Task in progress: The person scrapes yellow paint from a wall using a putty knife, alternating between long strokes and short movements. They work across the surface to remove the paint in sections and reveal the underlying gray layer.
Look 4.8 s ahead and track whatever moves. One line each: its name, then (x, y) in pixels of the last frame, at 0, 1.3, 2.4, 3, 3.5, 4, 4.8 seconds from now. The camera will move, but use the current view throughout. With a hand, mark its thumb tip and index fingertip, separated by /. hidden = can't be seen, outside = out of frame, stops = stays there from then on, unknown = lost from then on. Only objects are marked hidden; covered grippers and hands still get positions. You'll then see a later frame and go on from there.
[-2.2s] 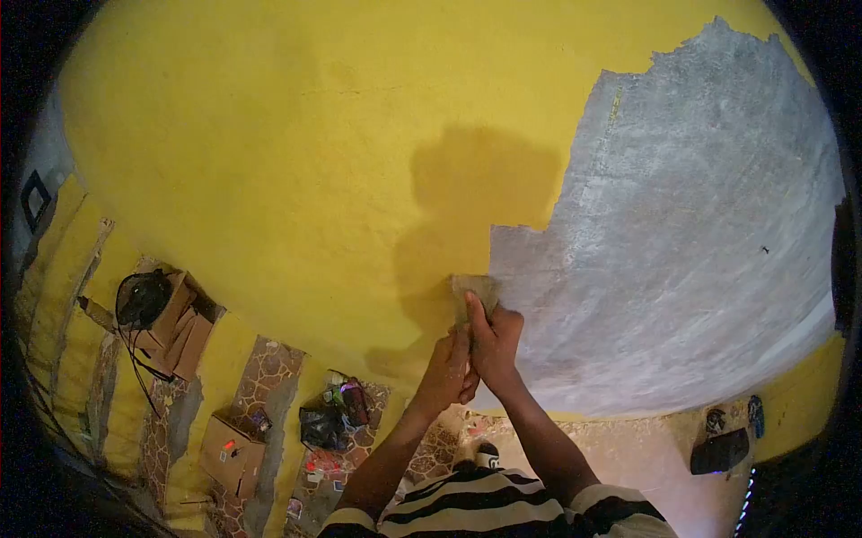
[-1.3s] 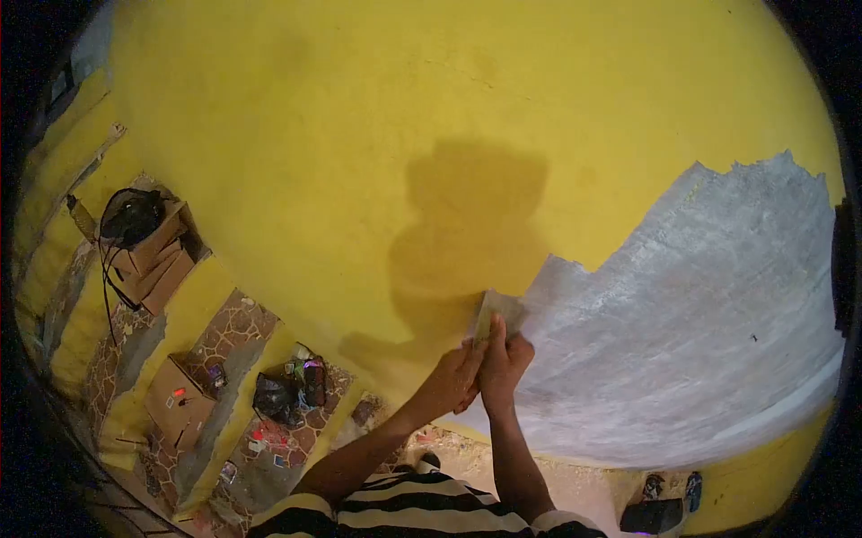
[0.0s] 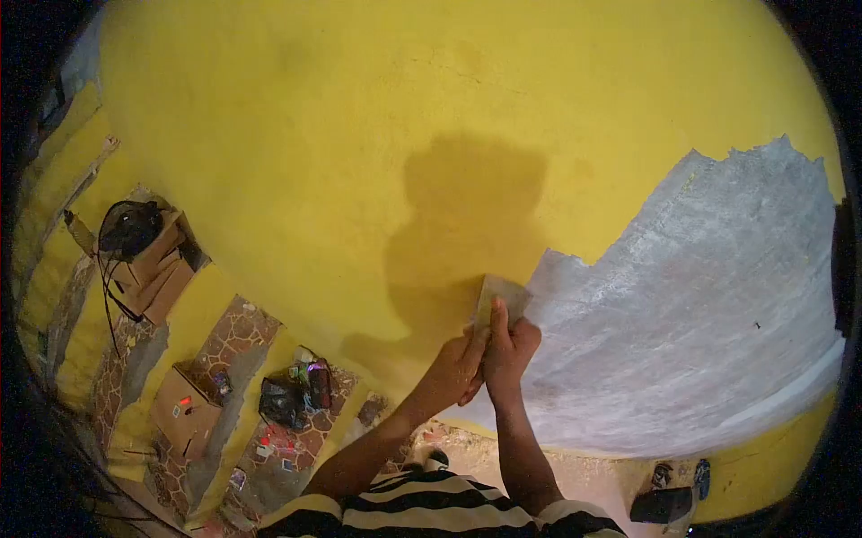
left hand: (485, 329)/(491, 357) (475, 339)/(476, 371) (494, 345)/(495, 372) (496, 331)/(498, 363) (493, 343)/(492, 379) (491, 332)/(497, 361) (494, 342)/(488, 374)

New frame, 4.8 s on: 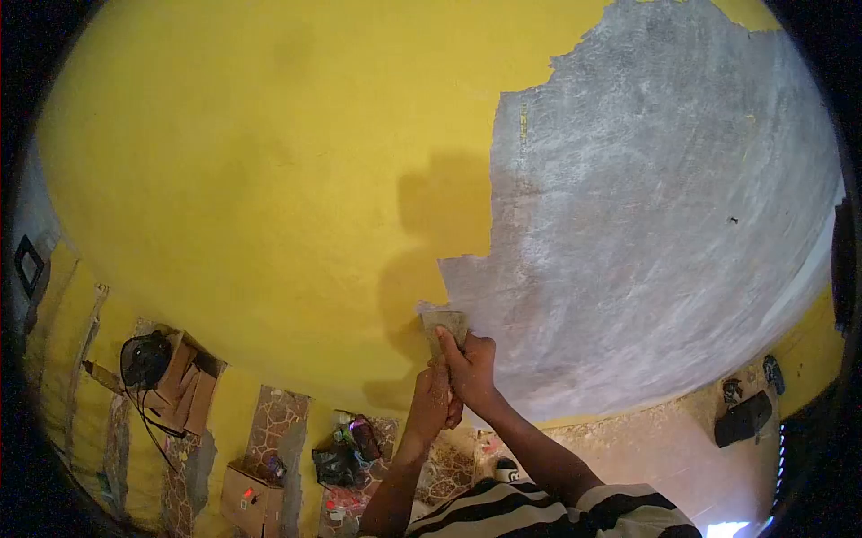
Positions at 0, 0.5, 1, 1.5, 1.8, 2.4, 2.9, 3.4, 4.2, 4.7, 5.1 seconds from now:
metal putty knife with yellow handle: (444, 339) (439, 328) (439, 331) (438, 331) (450, 329) (455, 330) (463, 330) (456, 325) (446, 333) (436, 321) (436, 323)
left hand: (443, 356)/(454, 385) (432, 355)/(447, 376) (436, 353)/(448, 377) (430, 351)/(447, 382) (445, 351)/(461, 381) (456, 350)/(471, 380) (460, 353)/(472, 384) (453, 348)/(470, 375) (442, 352)/(459, 375) (432, 345)/(447, 376) (431, 346)/(445, 381)
right hand: (439, 325)/(446, 342) (434, 323)/(444, 341) (432, 317)/(440, 338) (434, 324)/(444, 346) (447, 323)/(459, 348) (452, 321)/(463, 348) (461, 321)/(466, 344) (453, 316)/(461, 344) (442, 318)/(451, 344) (434, 311)/(446, 339) (432, 317)/(447, 348)

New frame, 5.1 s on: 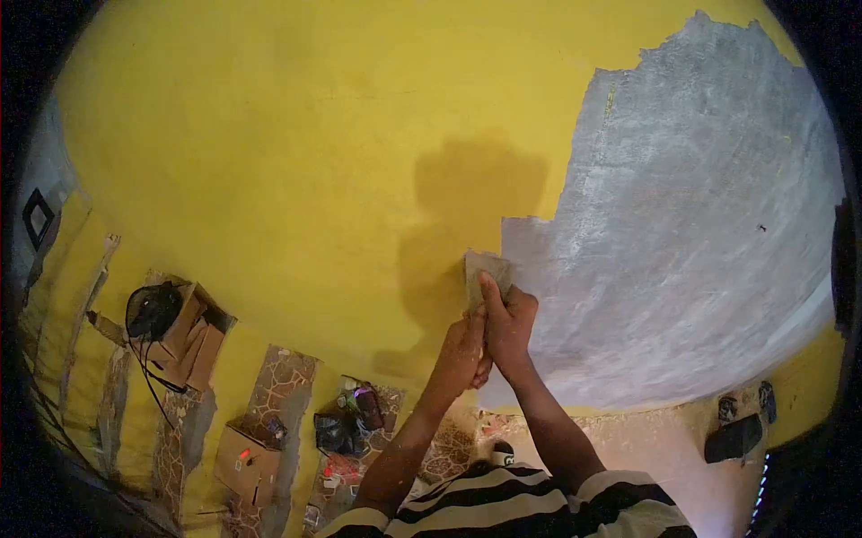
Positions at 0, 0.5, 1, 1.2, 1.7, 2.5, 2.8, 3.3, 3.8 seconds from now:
metal putty knife with yellow handle: (485, 285) (500, 285) (506, 281) (510, 287) (509, 272) (497, 275) (493, 273) (496, 271) (507, 284)
left hand: (478, 308)/(486, 346) (498, 308)/(508, 342) (500, 307)/(513, 340) (506, 314)/(515, 340) (504, 290)/(516, 329) (493, 301)/(503, 330) (487, 297)/(498, 324) (493, 294)/(505, 328) (506, 308)/(514, 338)
right hand: (483, 278)/(492, 312) (501, 280)/(508, 310) (510, 272)/(509, 300) (514, 279)/(517, 305) (509, 261)/(515, 295) (495, 268)/(500, 298) (496, 260)/(500, 294) (497, 259)/(507, 297) (506, 267)/(504, 293)

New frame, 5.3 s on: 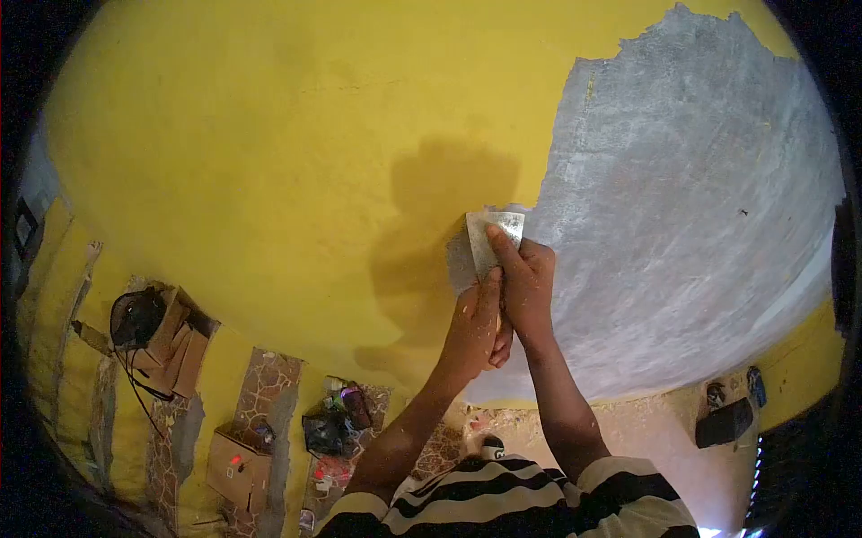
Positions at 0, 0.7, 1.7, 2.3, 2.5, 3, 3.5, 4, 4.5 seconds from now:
metal putty knife with yellow handle: (493, 247) (490, 244) (468, 261) (475, 267) (478, 244) (477, 256) (484, 242) (474, 274) (466, 294)
left hand: (491, 275)/(506, 305) (486, 270)/(500, 303) (467, 284)/(475, 316) (474, 292)/(479, 324) (472, 276)/(481, 312) (474, 278)/(484, 309) (482, 265)/(493, 306) (470, 293)/(481, 322) (460, 311)/(467, 339)
right hand: (494, 236)/(492, 267) (492, 231)/(488, 260) (471, 253)/(482, 288) (478, 251)/(485, 290) (478, 228)/(484, 270) (479, 241)/(485, 279) (486, 223)/(490, 266) (473, 260)/(484, 292) (464, 283)/(470, 310)

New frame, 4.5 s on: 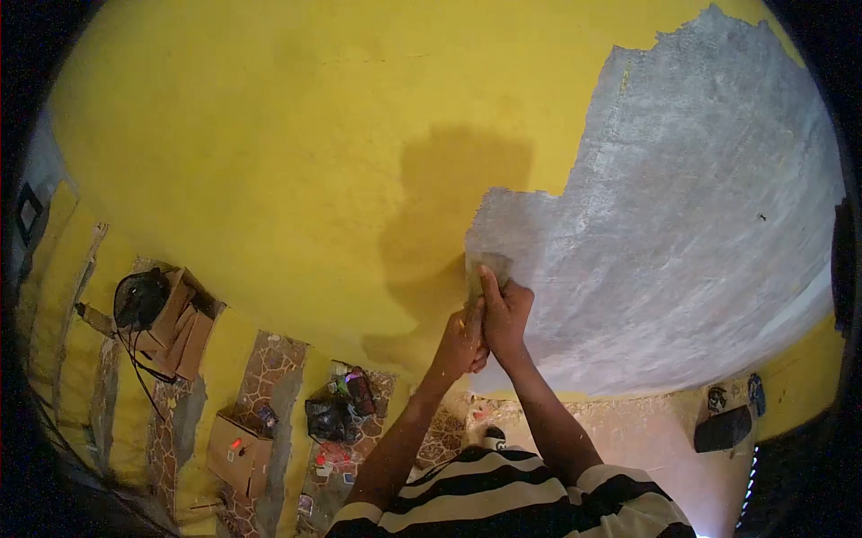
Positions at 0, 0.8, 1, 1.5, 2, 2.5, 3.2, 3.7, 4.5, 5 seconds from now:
metal putty knife with yellow handle: (483, 282) (485, 247) (486, 275) (487, 246) (487, 245) (489, 269) (491, 260) (499, 224) (507, 205) (510, 243)
left hand: (477, 300)/(483, 329) (475, 264)/(482, 302) (482, 296)/(489, 327) (482, 271)/(486, 310) (476, 266)/(485, 303) (482, 291)/(488, 326) (484, 286)/(488, 312) (490, 251)/(498, 284) (500, 229)/(505, 275) (501, 269)/(507, 309)
right hand: (482, 271)/(486, 299) (484, 236)/(493, 271) (484, 260)/(495, 293) (485, 234)/(496, 272) (488, 236)/(495, 273) (487, 251)/(490, 285) (489, 243)/(497, 286) (500, 208)/(506, 251) (506, 188)/(508, 233) (509, 229)/(512, 267)

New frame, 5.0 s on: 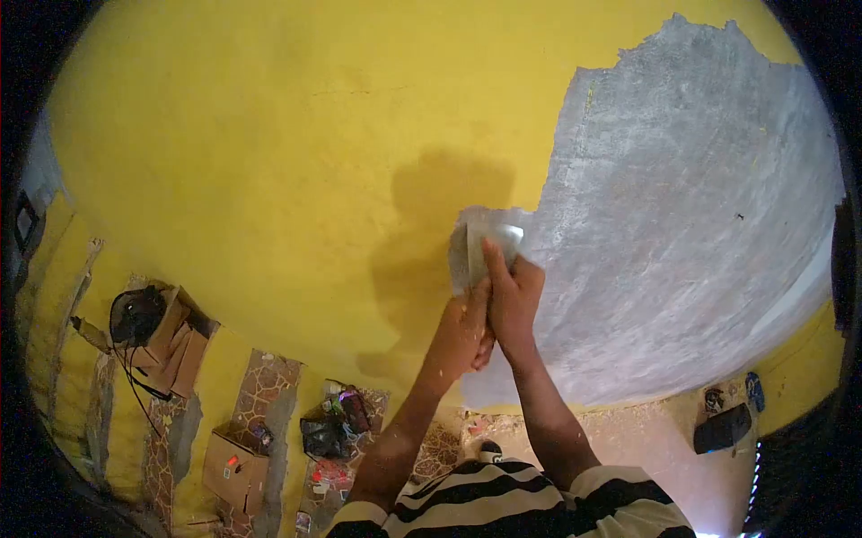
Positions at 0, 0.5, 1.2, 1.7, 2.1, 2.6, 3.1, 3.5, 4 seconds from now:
metal putty knife with yellow handle: (490, 257) (504, 258) (517, 271) (511, 257) (511, 242) (528, 242) (530, 261) (535, 232) (510, 329)
left hand: (482, 281)/(490, 318) (498, 279)/(504, 320) (513, 292)/(517, 328) (507, 283)/(512, 320) (506, 274)/(511, 316) (526, 268)/(533, 306) (531, 284)/(535, 315) (544, 256)/(544, 292) (492, 327)/(520, 348)
right hand: (488, 244)/(493, 280) (507, 239)/(509, 276) (519, 251)/(520, 284) (512, 240)/(515, 276) (510, 232)/(513, 271) (528, 227)/(521, 256) (535, 237)/(530, 275) (539, 214)/(543, 256) (512, 344)/(504, 350)

